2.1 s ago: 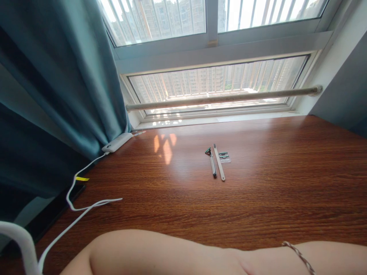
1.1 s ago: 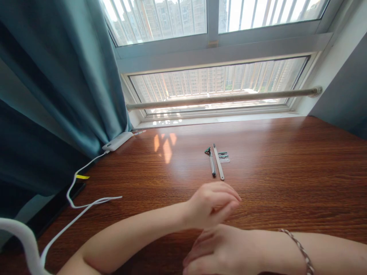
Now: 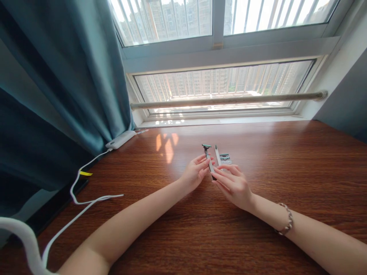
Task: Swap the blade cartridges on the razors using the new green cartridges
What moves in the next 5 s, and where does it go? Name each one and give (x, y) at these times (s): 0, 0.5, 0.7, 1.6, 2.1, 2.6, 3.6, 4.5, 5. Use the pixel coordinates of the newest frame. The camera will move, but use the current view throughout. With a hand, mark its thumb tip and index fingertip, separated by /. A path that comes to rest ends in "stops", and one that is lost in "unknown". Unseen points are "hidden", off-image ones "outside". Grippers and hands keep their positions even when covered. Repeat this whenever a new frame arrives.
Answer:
green and black blade cartridge: (206, 146) (220, 153) (220, 157) (222, 161) stops
left hand: (210, 160)/(210, 157) (209, 157)/(217, 166) (210, 159)/(212, 174) (214, 163)/(211, 176) stops
right hand: (217, 182)/(210, 175) (224, 164)/(224, 152) (225, 166)/(220, 152) (224, 170)/(219, 156) (224, 170)/(218, 156) (224, 171)/(218, 156) (223, 168)/(218, 157) stops

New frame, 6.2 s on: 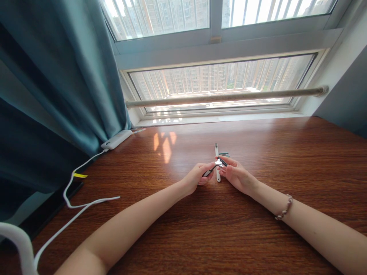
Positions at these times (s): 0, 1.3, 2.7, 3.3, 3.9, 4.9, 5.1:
grey and black razor handle: (209, 172) (210, 174) (205, 167) (201, 168) (201, 167) (200, 176) (200, 178)
white toothbrush: (217, 163) (217, 163) (217, 163) (217, 162) (221, 163) (230, 172) (229, 179)
green and black blade cartridge: (222, 162) (224, 164) (227, 153) (215, 168) (206, 180) stops
left hand: (214, 162)/(212, 177) (214, 165)/(209, 182) (204, 157)/(203, 175) (201, 154)/(201, 173) (201, 154)/(202, 172) (201, 180)/(204, 179) (202, 182)/(206, 180)
right hand: (226, 168)/(219, 157) (226, 173)/(218, 158) (233, 157)/(222, 149) (215, 179)/(211, 165) (223, 170)/(223, 165) (237, 180)/(237, 181) (239, 182)/(235, 182)

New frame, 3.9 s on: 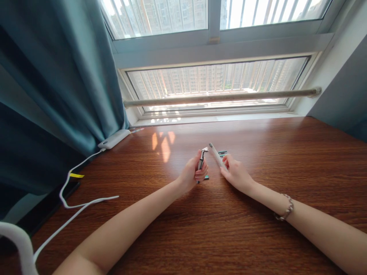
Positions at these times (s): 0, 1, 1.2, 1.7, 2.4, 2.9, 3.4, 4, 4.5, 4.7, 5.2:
grey and black razor handle: (201, 164) (200, 174) (200, 176) (201, 176) (199, 174) (198, 174) (198, 172) (202, 180) (201, 180) stops
white toothbrush: (220, 161) (229, 169) (228, 176) (230, 168) (231, 170) (230, 169) (232, 165) (226, 169) stops
left hand: (200, 151)/(202, 169) (200, 178)/(204, 176) (201, 179)/(205, 178) (202, 179)/(206, 176) (201, 177)/(205, 177) (201, 177)/(204, 178) (203, 176)/(207, 170) (208, 180)/(208, 178) (204, 178)/(211, 175) (203, 176)/(209, 172) (202, 174)/(207, 173)
right hand: (222, 167)/(222, 163) (235, 177)/(235, 178) (237, 179)/(234, 179) (239, 176)/(237, 176) (239, 177)/(235, 178) (238, 178)/(235, 178) (237, 174)/(237, 174) (236, 178)/(232, 176) (236, 176)/(233, 177) stops

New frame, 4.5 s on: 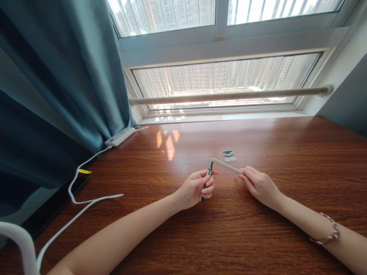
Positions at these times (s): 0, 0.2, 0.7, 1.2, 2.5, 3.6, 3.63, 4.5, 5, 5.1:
left hand: (211, 178)/(217, 175) (209, 176)/(215, 172) (208, 173)/(213, 173) (208, 173)/(214, 173) (209, 174)/(214, 171) (213, 186)/(212, 173) (213, 186)/(212, 173) (213, 185)/(212, 173) (209, 175)/(214, 170) (209, 173)/(215, 171)

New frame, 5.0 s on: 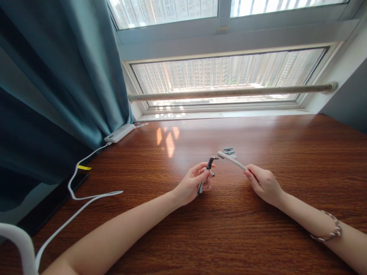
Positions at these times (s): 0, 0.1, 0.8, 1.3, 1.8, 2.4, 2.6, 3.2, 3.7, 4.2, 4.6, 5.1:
grey and black razor handle: (206, 175) (207, 174) (205, 179) (205, 178) (202, 177) (204, 178) (205, 180) (206, 183) (206, 185) (207, 183) (208, 182) (207, 177)
white toothbrush: (238, 163) (239, 164) (233, 168) (235, 167) (234, 167) (236, 168) (233, 170) (234, 170) (233, 173) (236, 167) stops
left hand: (210, 172)/(215, 167) (210, 170)/(216, 168) (208, 169)/(217, 171) (208, 170)/(213, 174) (208, 173)/(213, 174) (208, 171)/(213, 175) (208, 172)/(211, 174) (209, 175)/(211, 173) (212, 184)/(212, 175) (211, 180)/(212, 172) (210, 177)/(210, 172) (211, 178)/(210, 174)

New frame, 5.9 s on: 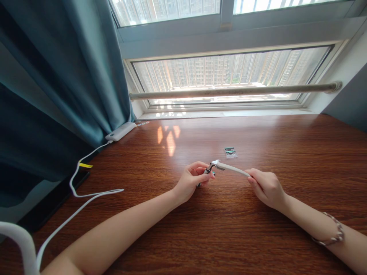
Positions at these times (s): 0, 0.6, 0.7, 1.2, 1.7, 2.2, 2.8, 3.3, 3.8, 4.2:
grey and black razor handle: (206, 173) (192, 161) (193, 163) (194, 165) stops
white toothbrush: (238, 170) (236, 166) (236, 166) (237, 165) (239, 163) (214, 188) (196, 181) (195, 187) (200, 191) (200, 187)
left hand: (212, 176)/(211, 172) (196, 155)/(196, 161) (197, 157)/(196, 161) (196, 159)/(194, 158) (197, 158)/(195, 153) (221, 178)/(225, 182) (205, 166)/(207, 172) (208, 173)/(208, 177) (209, 171)/(210, 182) (211, 174)/(210, 186)
right hand: (249, 178)/(244, 176) (247, 170)/(245, 172) (247, 170)/(245, 172) (247, 171)/(244, 172) (246, 170)/(244, 171) (212, 191)/(214, 197) (212, 178)/(214, 178) (217, 174)/(216, 176) (214, 180)/(216, 179) (212, 185)/(214, 173)

